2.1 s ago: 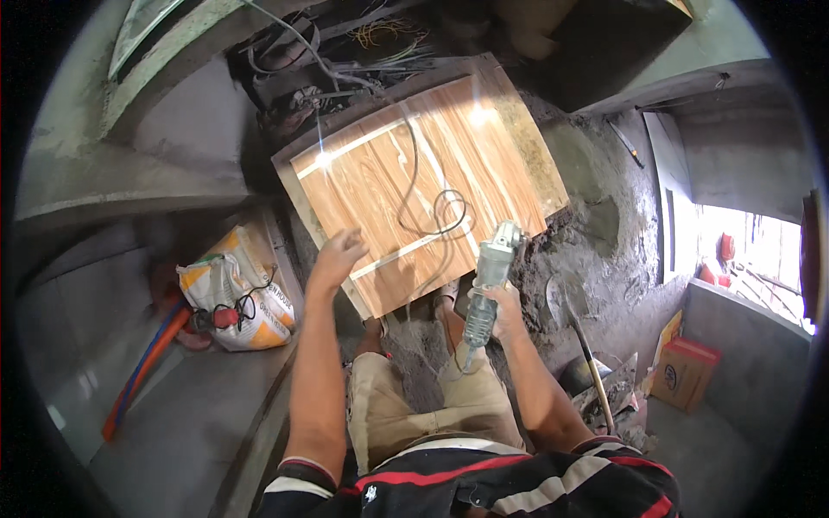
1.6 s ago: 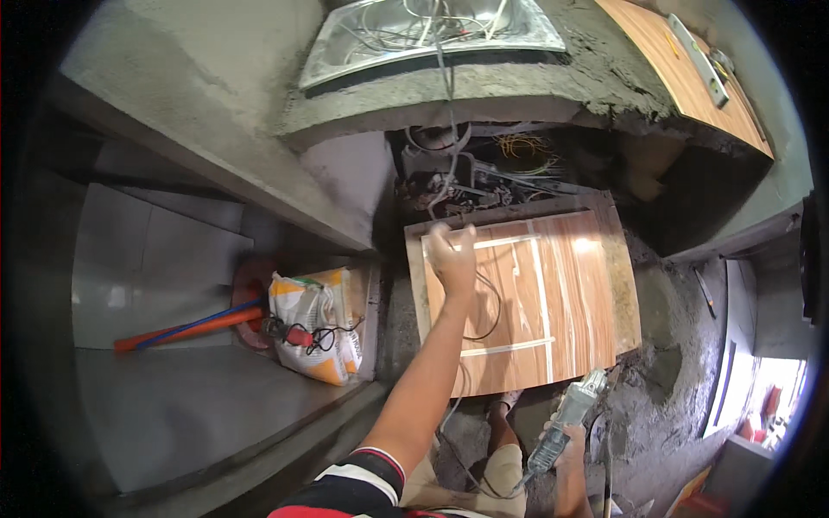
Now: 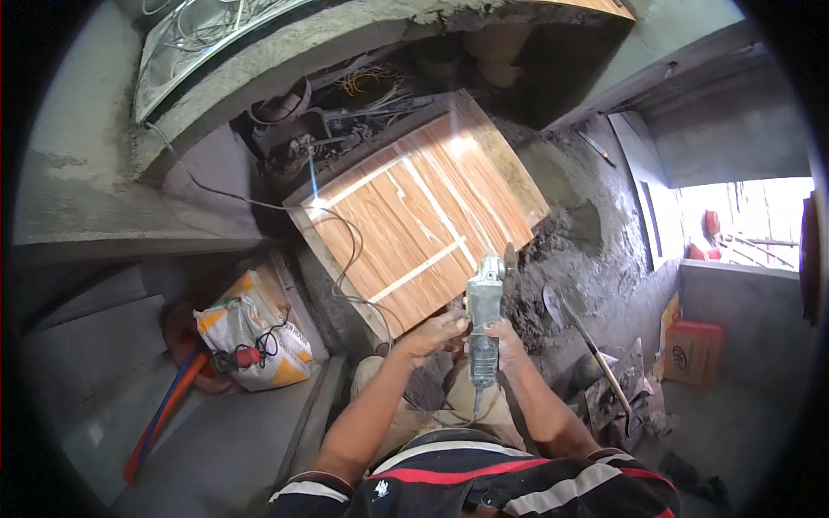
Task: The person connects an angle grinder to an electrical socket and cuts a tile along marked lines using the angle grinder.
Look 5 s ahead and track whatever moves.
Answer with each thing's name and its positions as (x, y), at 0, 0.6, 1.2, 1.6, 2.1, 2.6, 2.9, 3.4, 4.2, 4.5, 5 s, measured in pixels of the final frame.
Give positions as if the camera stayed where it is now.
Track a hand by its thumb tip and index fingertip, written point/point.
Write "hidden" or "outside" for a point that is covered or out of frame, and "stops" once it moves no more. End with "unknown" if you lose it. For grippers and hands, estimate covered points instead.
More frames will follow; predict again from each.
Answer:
grey angle grinder: (484, 306) (451, 327) (457, 339) (472, 340) (487, 326) (450, 285) (413, 247) (401, 222) (399, 208) (396, 183) (401, 179)
left hand: (461, 321)/(464, 316) (458, 323)/(456, 320) (472, 346)/(459, 335) (458, 346)/(466, 336) (472, 332)/(482, 324) (430, 287)/(447, 275) (400, 248)/(417, 233) (384, 225)/(399, 213) (383, 209)/(398, 200) (412, 188)/(408, 187) (417, 186)/(412, 185)
right hand: (484, 328)/(469, 318) (458, 373)/(458, 346) (465, 386)/(464, 366) (478, 384)/(472, 373) (495, 357)/(485, 354) (457, 326)/(452, 316) (428, 281)/(429, 252) (413, 251)/(418, 219) (410, 237)/(416, 214) (407, 213)/(413, 207) (410, 211)/(417, 203)

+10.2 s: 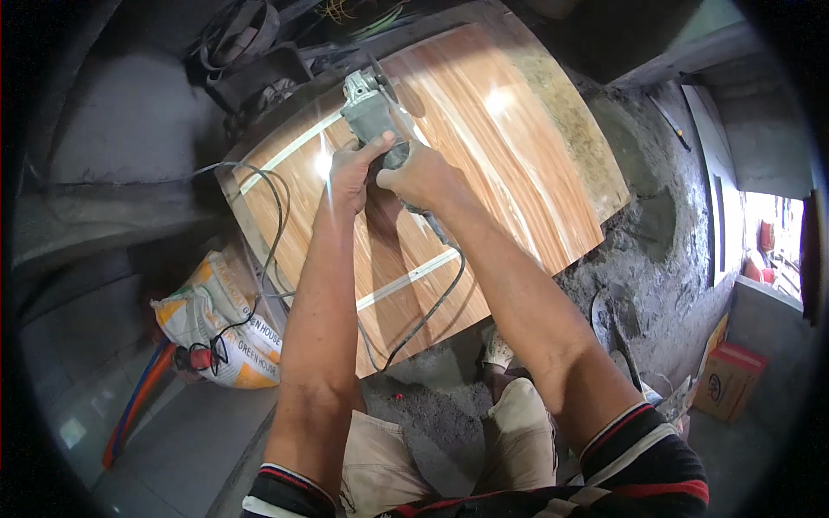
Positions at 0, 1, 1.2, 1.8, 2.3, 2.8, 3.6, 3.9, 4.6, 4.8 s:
grey angle grinder: (372, 120) (373, 120) (373, 120) (376, 119) (375, 129) (377, 126) (377, 129) (377, 126) (380, 132) (383, 135)
left hand: (391, 133)/(391, 135) (390, 133)/(392, 135) (391, 133)/(393, 137) (392, 134)/(394, 138) (389, 148)/(391, 157) (394, 144)/(395, 154) (396, 147)/(396, 155) (395, 144)/(396, 152) (400, 151)/(400, 158) (403, 154)/(402, 162)
right hand: (387, 177)/(408, 167) (387, 177)/(408, 168) (387, 176)/(407, 170) (388, 178)/(411, 169) (390, 181)/(409, 174) (389, 176)/(406, 171) (389, 180)/(411, 172) (390, 177)/(409, 168) (395, 188)/(416, 173) (398, 190)/(418, 175)

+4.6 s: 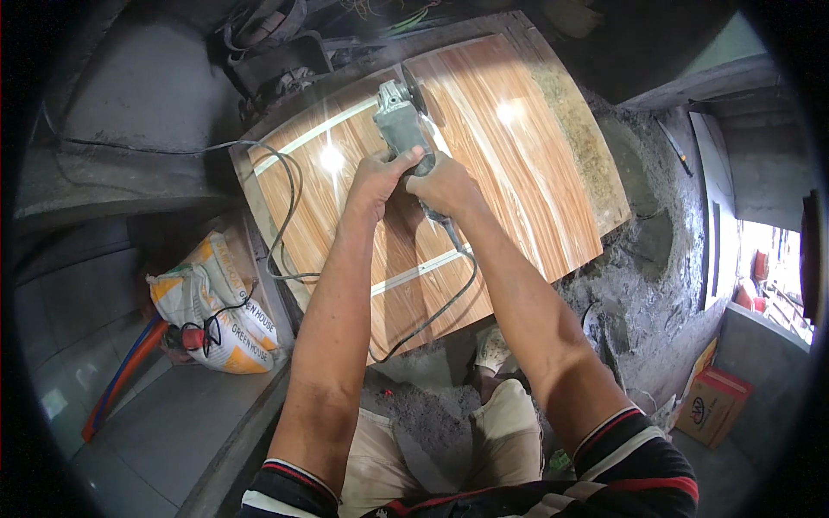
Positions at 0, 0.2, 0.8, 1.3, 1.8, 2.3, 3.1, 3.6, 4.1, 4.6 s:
grey angle grinder: (402, 128) (404, 131) (407, 130) (404, 131) (409, 139) (413, 145) (413, 149) (415, 154) (420, 162) (420, 161)
left hand: (420, 149)/(417, 155) (422, 152)/(419, 159) (424, 150)/(422, 159) (424, 152)/(421, 160) (429, 162)/(425, 167) (431, 169)/(427, 175) (431, 171)/(427, 176) (434, 179)/(430, 182) stops
right hand: (411, 183)/(431, 172) (414, 186)/(433, 174) (416, 183)/(432, 177) (416, 186)/(433, 178) (421, 197)/(437, 185) (424, 203)/(440, 192) (426, 206)/(441, 193) (428, 212)/(443, 197) (430, 220)/(448, 207) (430, 217)/(443, 206)

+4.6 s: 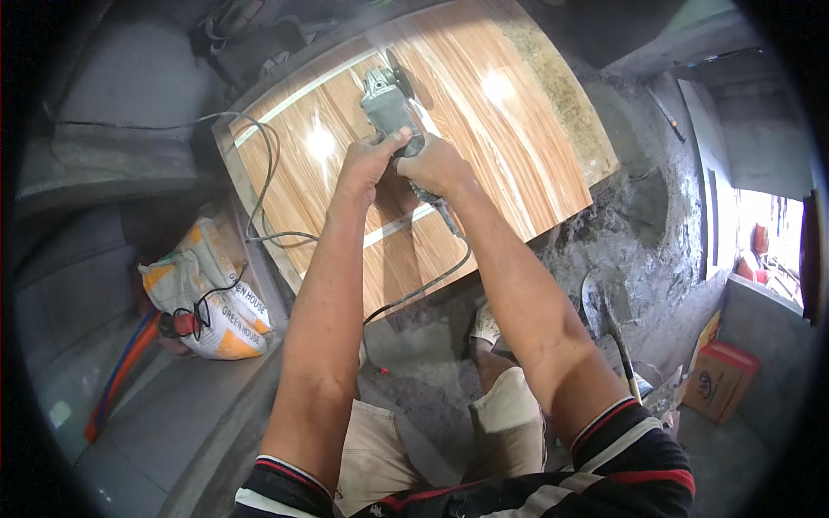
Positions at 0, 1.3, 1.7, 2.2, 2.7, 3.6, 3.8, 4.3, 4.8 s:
grey angle grinder: (390, 114) (395, 127) (396, 128) (402, 133) (403, 141) (408, 148) (409, 149) (412, 152) (413, 156)
left hand: (407, 130)/(405, 140) (416, 146)/(410, 154) (417, 147)/(412, 156) (421, 154)/(415, 161) (424, 161)/(420, 167) (428, 170)/(424, 174) (429, 171)/(425, 178) (431, 173)/(427, 179) (433, 179)/(428, 184)
right hand: (402, 167)/(418, 159) (409, 181)/(427, 169) (410, 183)/(428, 174) (416, 188)/(431, 175) (418, 197)/(438, 184) (422, 204)/(439, 190) (424, 207)/(443, 193) (424, 207)/(444, 192) (425, 213)/(440, 201)

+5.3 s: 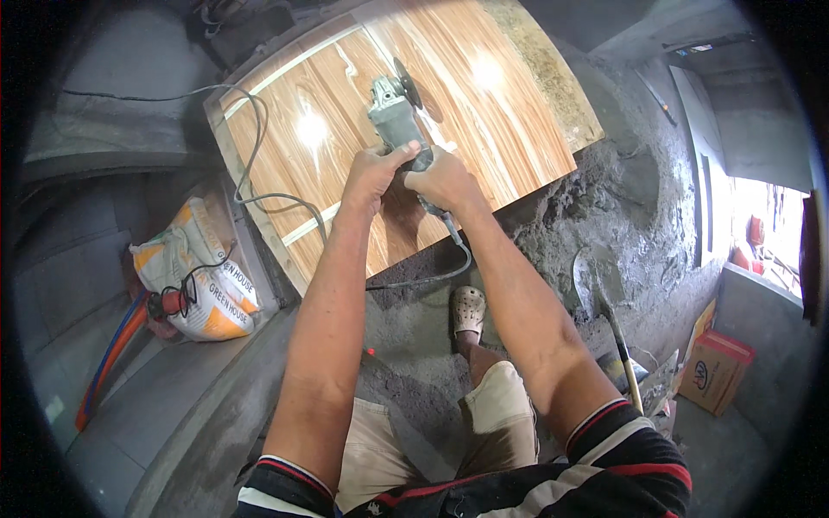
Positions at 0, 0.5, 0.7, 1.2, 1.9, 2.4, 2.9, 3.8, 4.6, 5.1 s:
grey angle grinder: (396, 124) (397, 125) (398, 126) (402, 133) (403, 137) (405, 142) (411, 148) (410, 151) (418, 162) (419, 166)
left hand: (416, 145)/(412, 152) (416, 145)/(411, 152) (417, 147)/(412, 155) (421, 154)/(417, 160) (424, 157)/(419, 165) (426, 163)/(421, 169) (432, 170)/(427, 175) (433, 174)/(428, 179) (438, 185)/(430, 187) (442, 189)/(436, 190)
right hand: (409, 180)/(427, 169) (410, 180)/(427, 170) (411, 181)/(428, 171) (418, 189)/(433, 168) (419, 194)/(435, 177) (421, 198)/(440, 179) (425, 205)/(444, 189) (426, 208)/(444, 193) (429, 216)/(447, 198) (432, 222)/(448, 202)

